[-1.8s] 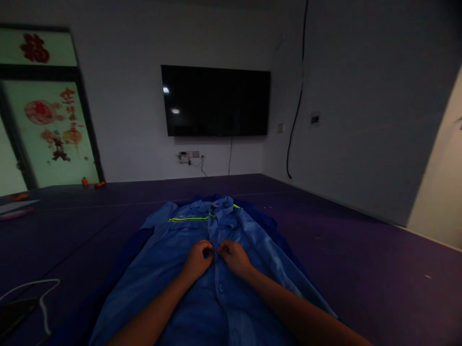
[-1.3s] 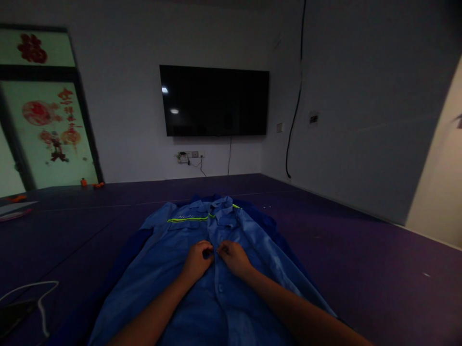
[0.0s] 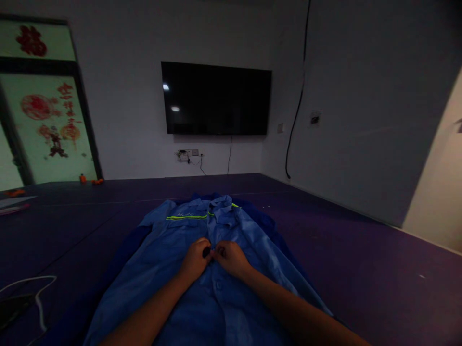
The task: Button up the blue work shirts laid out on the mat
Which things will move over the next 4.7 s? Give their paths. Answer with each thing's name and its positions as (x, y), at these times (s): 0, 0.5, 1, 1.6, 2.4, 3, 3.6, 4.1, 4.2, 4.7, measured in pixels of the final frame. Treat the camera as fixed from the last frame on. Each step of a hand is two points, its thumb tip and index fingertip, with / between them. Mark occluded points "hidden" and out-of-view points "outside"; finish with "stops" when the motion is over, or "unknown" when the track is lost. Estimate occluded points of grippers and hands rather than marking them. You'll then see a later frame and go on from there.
right hand: (212, 253)/(213, 256) (216, 251)/(214, 255) (220, 246)/(216, 251) (216, 254)/(216, 255) stops

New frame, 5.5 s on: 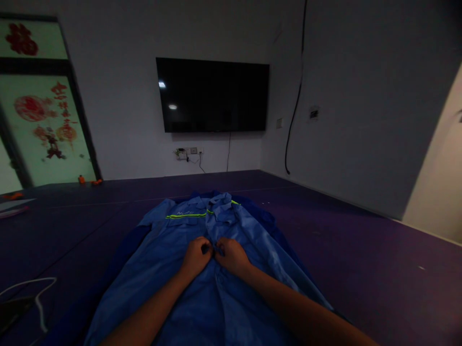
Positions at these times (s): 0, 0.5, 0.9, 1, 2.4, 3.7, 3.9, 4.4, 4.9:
light blue work shirt with neon stripes: (214, 268) (214, 268) (215, 267) (215, 267) (217, 281) (216, 278) stops
left hand: (209, 250)/(213, 252) (210, 251)/(214, 252) (208, 244)/(212, 248) (208, 243)/(211, 247) (214, 282)/(217, 288) (215, 276)/(210, 290) (218, 277)/(211, 291) (221, 292)/(213, 291) (211, 287)/(215, 289)
right hand: (218, 254)/(215, 249) (219, 253)/(217, 252) (221, 245)/(220, 249) (223, 242)/(223, 249) (219, 291)/(223, 288) (220, 284)/(223, 287) stops

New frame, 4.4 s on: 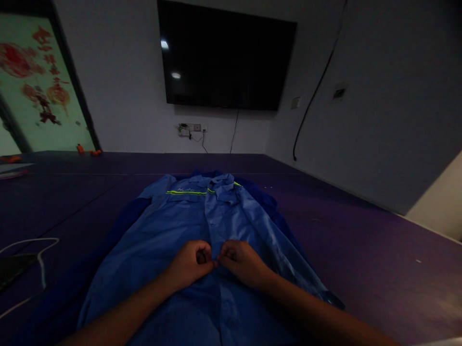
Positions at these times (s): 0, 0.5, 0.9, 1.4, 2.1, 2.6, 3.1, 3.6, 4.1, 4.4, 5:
left hand: (219, 266)/(211, 264) (209, 260)/(213, 262) (210, 260)/(213, 261) (212, 258)/(214, 259) (217, 260)/(212, 264) (215, 267)/(213, 269) (210, 263)/(214, 266) (209, 262)/(215, 264) (213, 258)/(215, 262) (212, 258)/(214, 263) (210, 262)/(212, 265)
right hand: (220, 261)/(221, 263) (220, 258)/(222, 261) (220, 257)/(222, 259) (220, 255)/(222, 259) (215, 251)/(220, 259) (218, 256)/(219, 259) (215, 262)/(220, 259) (223, 270)/(220, 261) (223, 268)/(220, 261) stops

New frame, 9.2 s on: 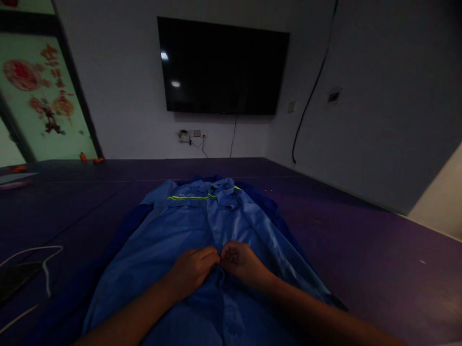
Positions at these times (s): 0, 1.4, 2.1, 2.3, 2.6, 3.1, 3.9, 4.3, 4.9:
left hand: (211, 265)/(218, 269) (215, 263)/(221, 265) (215, 262)/(222, 260) stops
right hand: (220, 266)/(221, 262) (227, 271)/(216, 257) (226, 271)/(216, 255) (220, 273)/(216, 255) (220, 273)/(217, 256) (223, 276)/(217, 258) (226, 277)/(217, 258) (227, 273)/(217, 257) (229, 272)/(218, 256)

